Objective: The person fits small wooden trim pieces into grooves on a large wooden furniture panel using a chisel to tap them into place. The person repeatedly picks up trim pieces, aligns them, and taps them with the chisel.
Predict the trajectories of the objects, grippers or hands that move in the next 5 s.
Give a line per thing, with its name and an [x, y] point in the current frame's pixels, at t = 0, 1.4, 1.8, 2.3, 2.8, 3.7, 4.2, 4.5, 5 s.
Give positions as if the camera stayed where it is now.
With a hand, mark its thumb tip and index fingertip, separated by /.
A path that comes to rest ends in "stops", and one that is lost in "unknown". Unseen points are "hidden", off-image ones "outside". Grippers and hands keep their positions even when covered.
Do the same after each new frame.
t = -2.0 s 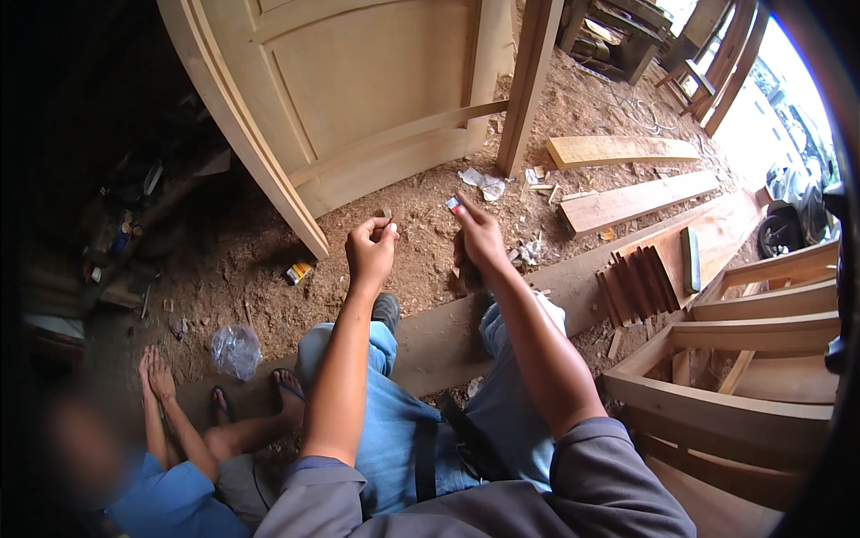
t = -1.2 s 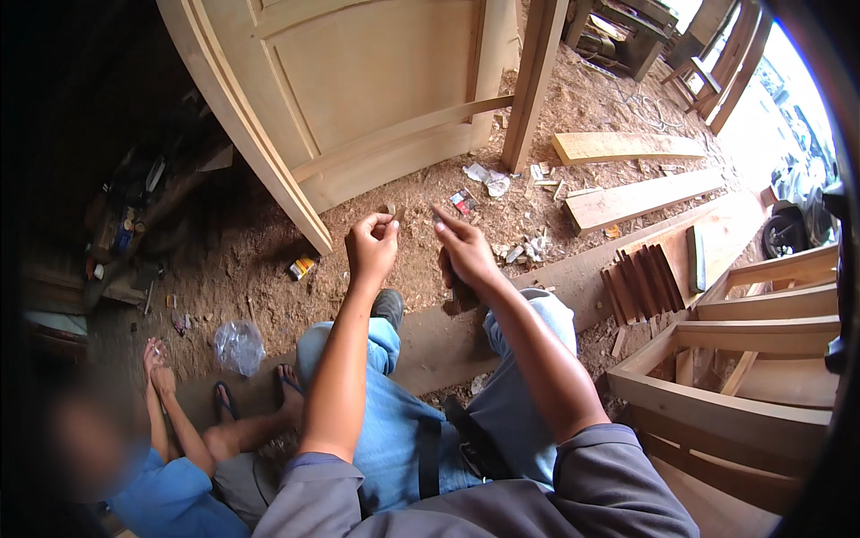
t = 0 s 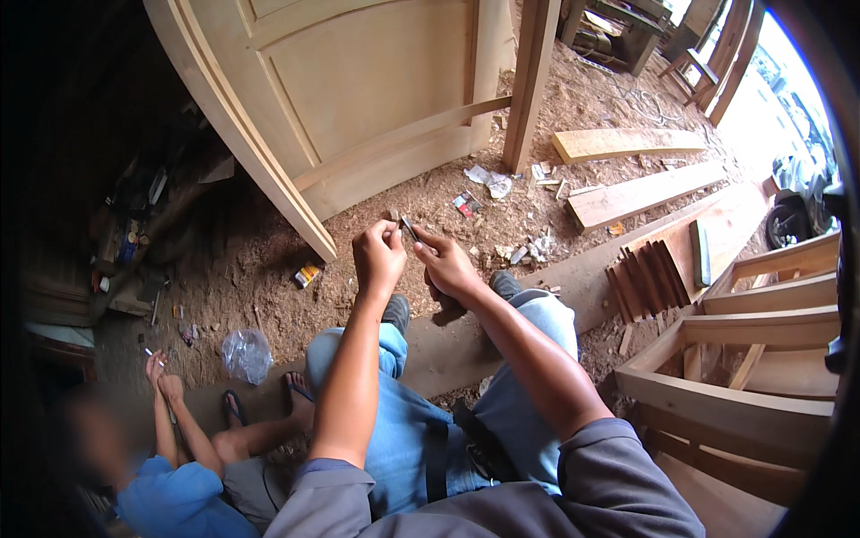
chisel with worn wooden handle: [430, 265] [463, 234] [431, 258] [458, 244] [485, 219] [438, 267] [436, 262] [458, 233] [424, 256]
small wooden peg: [398, 229] [395, 230] [391, 220] [387, 220] [420, 230] [392, 219] stops
left hand: [396, 233]/[395, 230] [400, 228]/[400, 222] [388, 218]/[391, 216] [388, 219]/[390, 217] [411, 230]/[414, 227] [388, 219]/[390, 217] [386, 219]/[386, 214] [398, 221]/[398, 219] [393, 224]/[383, 214]
right hand: [422, 238]/[422, 219] [454, 205]/[457, 189] [418, 244]/[412, 222] [448, 216]/[444, 200] [479, 194]/[481, 187] [428, 241]/[419, 221] [424, 236]/[417, 218] [450, 207]/[455, 190] [413, 242]/[410, 218]

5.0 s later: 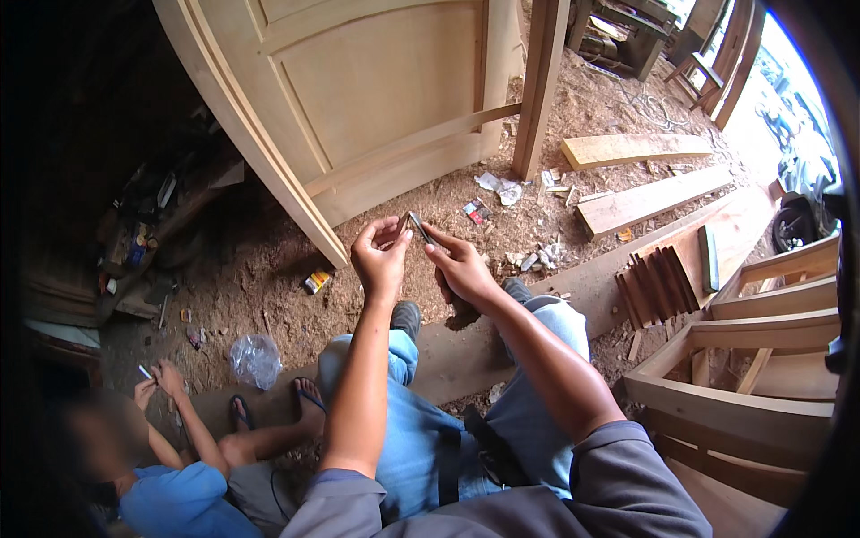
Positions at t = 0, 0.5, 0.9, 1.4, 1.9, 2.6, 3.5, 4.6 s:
chisel with worn wooden handle: [438, 264] [443, 263] [471, 239] [484, 240] [470, 251] [489, 238] [479, 251] [465, 259]
small wooden peg: [403, 223] [400, 229] [433, 240] [430, 227] [427, 216] [434, 214] [431, 210] [417, 215]
left hand: [407, 232]/[397, 221] [406, 238]/[396, 221] [441, 251]/[431, 231] [455, 246]/[456, 238] [426, 217]/[429, 220] [431, 212]/[434, 219] [428, 213]/[431, 221] [422, 217]/[421, 223]
right hand: [427, 249]/[424, 226] [430, 244]/[428, 221] [444, 234]/[462, 210] [460, 229]/[480, 207] [453, 242]/[451, 216] [477, 205]/[477, 196] [463, 234]/[458, 221] [448, 238]/[443, 223]

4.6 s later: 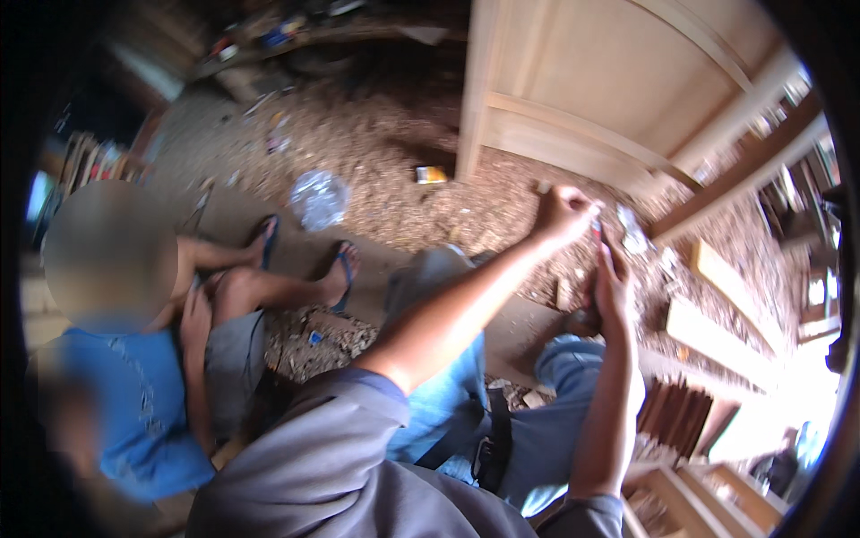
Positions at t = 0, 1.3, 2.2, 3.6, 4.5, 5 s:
chisel with worn wooden handle: [599, 273] [584, 274] [622, 274] [607, 471] [587, 393] [588, 391]
small wooden peg: [595, 206] [578, 207] [578, 211] hidden hidden hidden
left hand: [598, 211]/[591, 215] [575, 207]/[574, 209] [586, 218]/[583, 218] [562, 278]/[556, 259] [486, 266]/[492, 238] [509, 283]/[509, 252]
right hand: [603, 247]/[604, 230] [589, 248]/[589, 227] [635, 246]/[642, 240] [619, 447]/[633, 445] [581, 393]/[587, 396] [582, 391]/[588, 392]

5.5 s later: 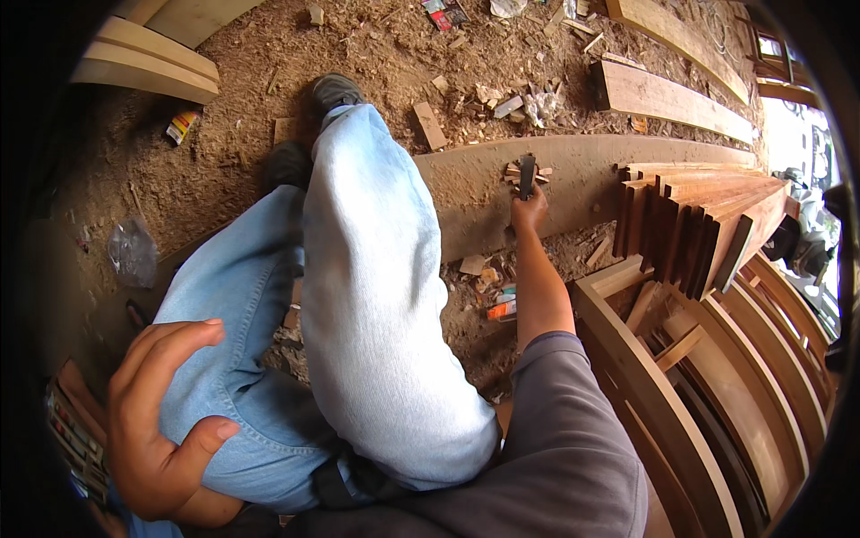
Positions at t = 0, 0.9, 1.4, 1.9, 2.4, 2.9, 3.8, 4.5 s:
chisel with worn wooden handle: [524, 194] [510, 194] [547, 222] [636, 305] outside hidden [424, 41] [428, 43]
left hand: [238, 436]/[206, 334] [350, 413]/[319, 330] [414, 238]/[384, 177] [512, 310]/[479, 235] outside unknown
right hand: [516, 196]/[524, 191] [496, 197]/[515, 187] [492, 171]/[502, 163] [624, 283]/[631, 274] unknown

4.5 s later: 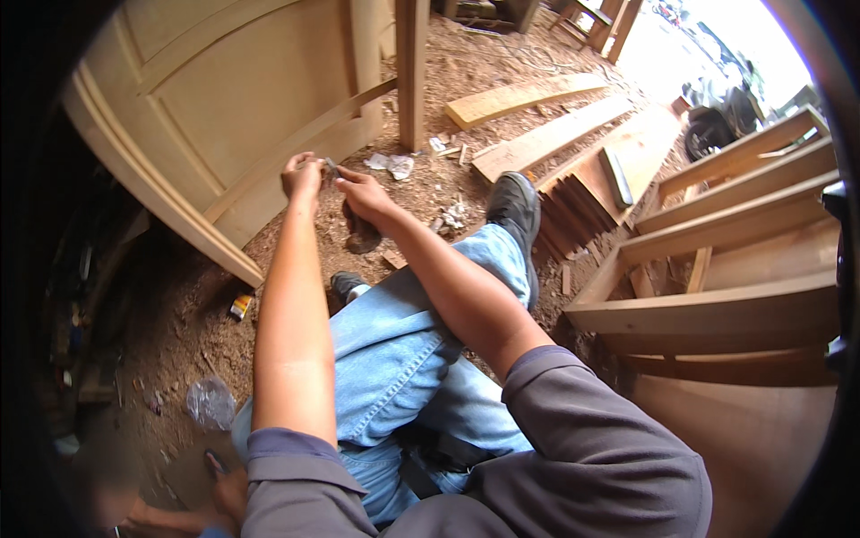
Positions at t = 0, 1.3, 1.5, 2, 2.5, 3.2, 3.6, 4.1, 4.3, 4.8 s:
chisel with worn wooden handle: [351, 202] [360, 198] [360, 202] [367, 211] [359, 207] [359, 203] [386, 190] [373, 196] [391, 189] [389, 184]
small wooden peg: [324, 164] [333, 161] [334, 166] [323, 169] [332, 170] [332, 166] [322, 171] [342, 163] [330, 176] [338, 181]
left hand: [318, 159]/[315, 154] [328, 164]/[330, 160] [328, 168]/[329, 164] [316, 173]/[315, 170] [329, 169]/[328, 173] [330, 168]/[330, 176] [326, 175]/[328, 182] [337, 172]/[339, 175] [331, 181]/[331, 186] [333, 188]/[333, 190]
right hand: [337, 181]/[334, 166] [347, 176]/[343, 166] [343, 183]/[340, 172] [354, 188]/[351, 176] [347, 184]/[345, 171] [345, 188]/[341, 177] [383, 167]/[385, 157] [377, 166]/[379, 158] [387, 166]/[391, 153] [389, 169]/[395, 158]

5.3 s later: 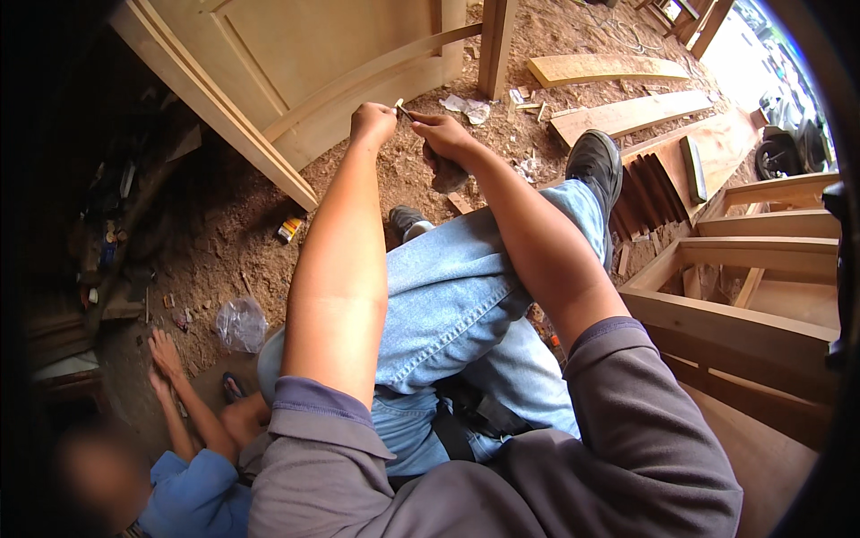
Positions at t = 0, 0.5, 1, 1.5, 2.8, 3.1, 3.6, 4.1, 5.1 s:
chisel with worn wooden handle: [430, 143] [428, 146] [446, 143] [470, 127] [453, 146] [426, 155] [425, 153] [426, 150] [463, 142]
small wooden peg: [398, 105] [396, 110] [390, 116] [412, 118] [392, 126] [396, 126] [396, 118] stops
left hand: [395, 111]/[391, 116] [389, 119]/[386, 120] [391, 123]/[388, 125] [407, 126]/[402, 125] [395, 131]/[389, 131] [392, 130]/[388, 128] [388, 125]/[387, 127] stops
right hand: [412, 126]/[407, 119] [412, 130]/[409, 122] [437, 119]/[437, 112] [467, 111]/[475, 106] [446, 123]/[447, 116] [409, 135]/[407, 129] [409, 133]/[404, 126] [412, 130]/[407, 122] [457, 120]/[461, 117]

